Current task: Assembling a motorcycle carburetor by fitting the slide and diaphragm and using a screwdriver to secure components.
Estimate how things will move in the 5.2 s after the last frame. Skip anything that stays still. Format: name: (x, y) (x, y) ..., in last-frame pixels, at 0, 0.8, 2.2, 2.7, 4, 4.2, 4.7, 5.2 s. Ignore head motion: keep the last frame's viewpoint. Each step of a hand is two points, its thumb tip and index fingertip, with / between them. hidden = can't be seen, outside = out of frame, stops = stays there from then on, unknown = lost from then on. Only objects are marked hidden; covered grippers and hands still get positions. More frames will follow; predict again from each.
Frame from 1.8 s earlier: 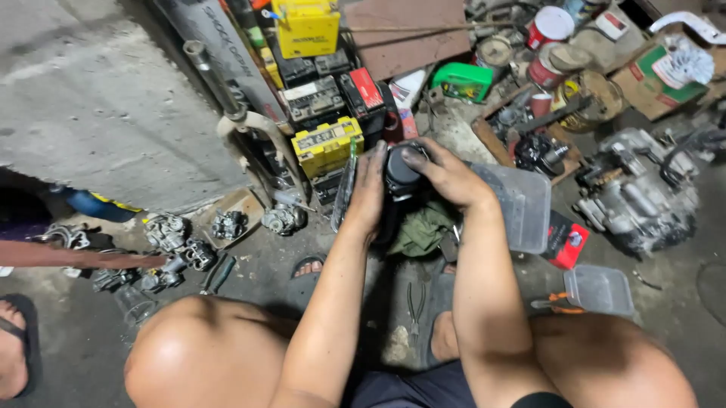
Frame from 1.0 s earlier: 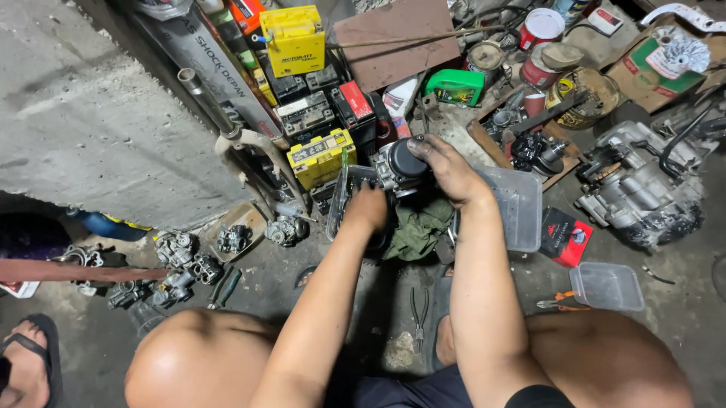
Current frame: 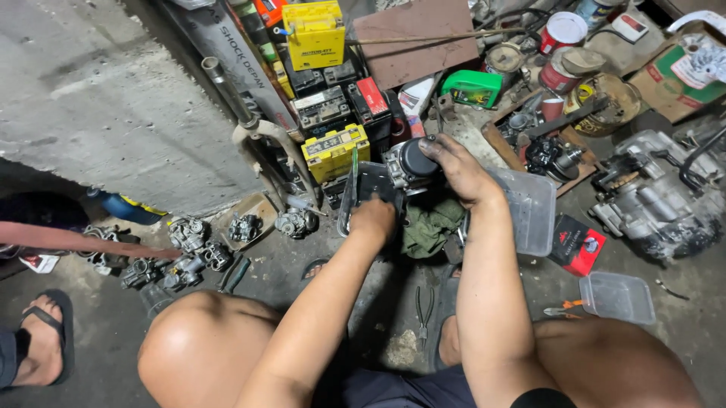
left hand: (382, 212)/(382, 214) (376, 223)/(374, 219) (373, 188)/(383, 167) (370, 193)/(364, 176) (376, 225)/(387, 210) (375, 237)/(379, 227) (376, 222)/(380, 213) (382, 217)/(390, 195)

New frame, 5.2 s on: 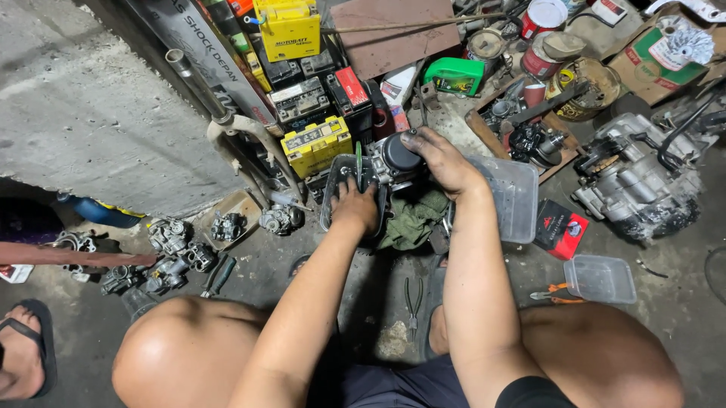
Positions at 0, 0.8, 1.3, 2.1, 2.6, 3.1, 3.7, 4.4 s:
metal carburetor with black cap: (396, 159) (398, 160) (403, 161) (409, 161) (407, 163) (393, 169) (349, 161) (377, 164)
left hand: (365, 208)/(374, 186) (366, 198)/(376, 188) (354, 209)/(358, 212) (351, 192)/(351, 189) (344, 182)/(350, 173) (388, 211)/(366, 138) (373, 168)/(354, 144) (401, 182)/(376, 155)
right hand: (415, 136)/(413, 142) (408, 137)/(410, 146) (418, 135)/(417, 143) (422, 139)/(426, 133) (442, 142)/(430, 136) (407, 147)/(427, 135) (426, 166)/(424, 165) (386, 166)/(383, 140)

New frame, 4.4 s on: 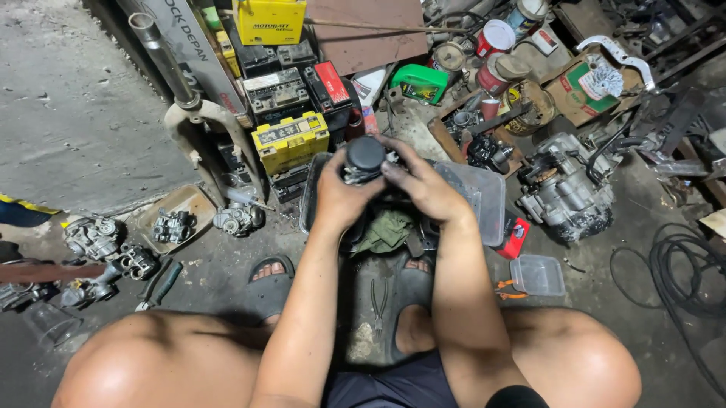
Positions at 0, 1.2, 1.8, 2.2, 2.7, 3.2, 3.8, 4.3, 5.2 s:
metal carburetor with black cap: (366, 162) (400, 157) (413, 154) (407, 159) (393, 172) (380, 157) (369, 157) (377, 153) (366, 145)
green rag: (383, 231) (383, 231) (383, 231) (383, 231) (383, 231) (382, 237) (417, 214) (419, 167) (415, 161)
left hand: (390, 181)/(362, 152) (339, 176)/(339, 142) (304, 183)/(302, 155) (367, 160)/(375, 138) (396, 166)/(388, 154) (363, 133)/(383, 151) (338, 131)/(357, 142) (380, 139)/(379, 133) (372, 134)/(365, 130)
right hand: (381, 165)/(374, 137) (437, 142)/(418, 123) (457, 145)/(436, 122) (448, 142)/(427, 123) (444, 133)/(417, 138) (391, 219)/(406, 191) (436, 199)/(437, 200) (417, 183)/(427, 145) (397, 170)/(411, 144)

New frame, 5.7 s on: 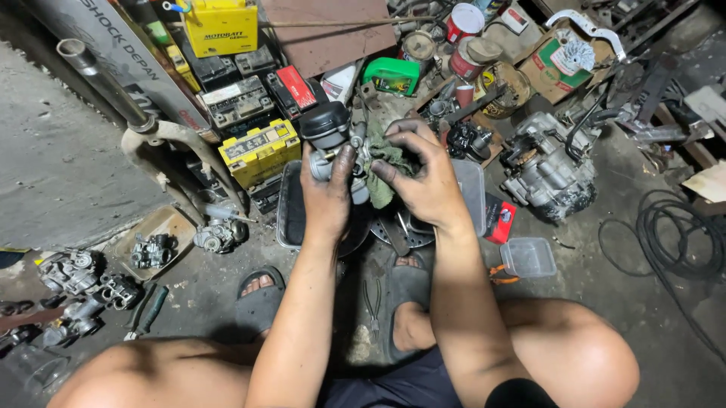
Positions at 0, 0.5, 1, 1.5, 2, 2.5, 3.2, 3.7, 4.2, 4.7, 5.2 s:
metal carburetor with black cap: (335, 150) (328, 151) (360, 177) (365, 191) (311, 173) (322, 183) (370, 192) (371, 181) (368, 169) (363, 177) (374, 184)
green rag: (386, 165) (410, 148) (425, 161) (406, 164) (390, 183) (370, 188) (388, 196) (386, 194) (396, 186) (408, 176) (394, 179)
left hand: (352, 149)/(330, 133) (332, 150)/(316, 131) (376, 209)/(349, 165) (381, 225)/(360, 176) (338, 204)/(303, 143) (347, 211)/(313, 139) (382, 221)/(357, 141) (371, 200)/(355, 164) (388, 211)/(359, 146) (389, 207)/(360, 144) (394, 213)/(363, 133)
right hand: (369, 165)/(383, 147) (447, 134)/(444, 117) (430, 146)/(437, 124) (420, 153)/(424, 139) (424, 150)/(423, 144) (422, 149)/(414, 145) (414, 184)/(400, 148) (399, 167)/(401, 156) (413, 156)/(417, 160) (427, 152)/(426, 154) (414, 183)/(409, 129)

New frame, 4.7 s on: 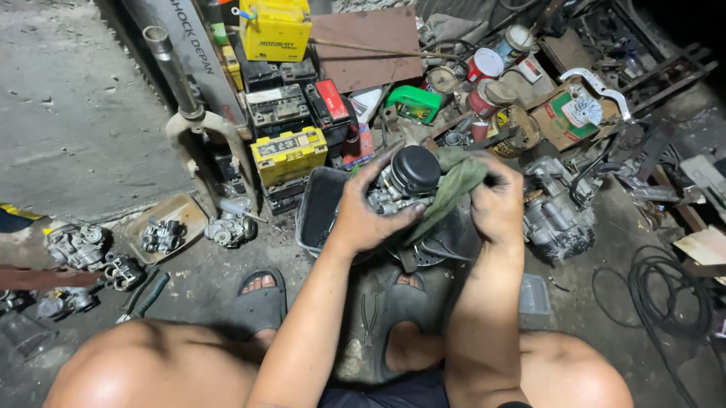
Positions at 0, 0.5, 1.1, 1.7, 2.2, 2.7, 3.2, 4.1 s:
green rag: (454, 185) (447, 183) (431, 178) (428, 167) (425, 166) (426, 157) (413, 160) (410, 156)
left hand: (426, 213)/(405, 152) (429, 220)/(412, 143) (425, 220)/(410, 149) (420, 217)/(395, 136) (417, 224)/(384, 140) (413, 207)/(393, 155) (378, 215)/(361, 176) (393, 192)/(376, 160)
right hand: (461, 168)/(460, 171) (454, 193)/(451, 145) (440, 176)/(434, 144) (415, 170)/(430, 146) (423, 165)/(425, 151) (416, 161)/(428, 140) (405, 163)/(427, 130) (396, 162)/(435, 131)

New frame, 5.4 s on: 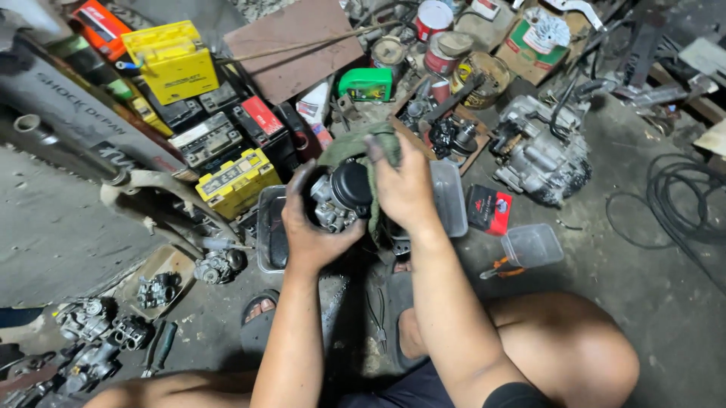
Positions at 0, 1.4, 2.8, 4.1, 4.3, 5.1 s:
metal carburetor with black cap: (343, 196) (331, 214) (301, 190) (312, 181) (308, 178) (312, 172)
green rag: (365, 153) (389, 158) (355, 202) (365, 196) (359, 191) (349, 208)
left hand: (364, 216)/(311, 164) (332, 238)/(320, 183) (278, 185)/(284, 168) (351, 193)/(298, 163) (348, 192)/(293, 163) (293, 190)/(290, 164)
right hand: (371, 145)/(367, 139) (378, 178)/(405, 129) (354, 198)/(355, 171) (363, 198)/(357, 177) (360, 196)/(358, 169) (331, 205)/(343, 158)

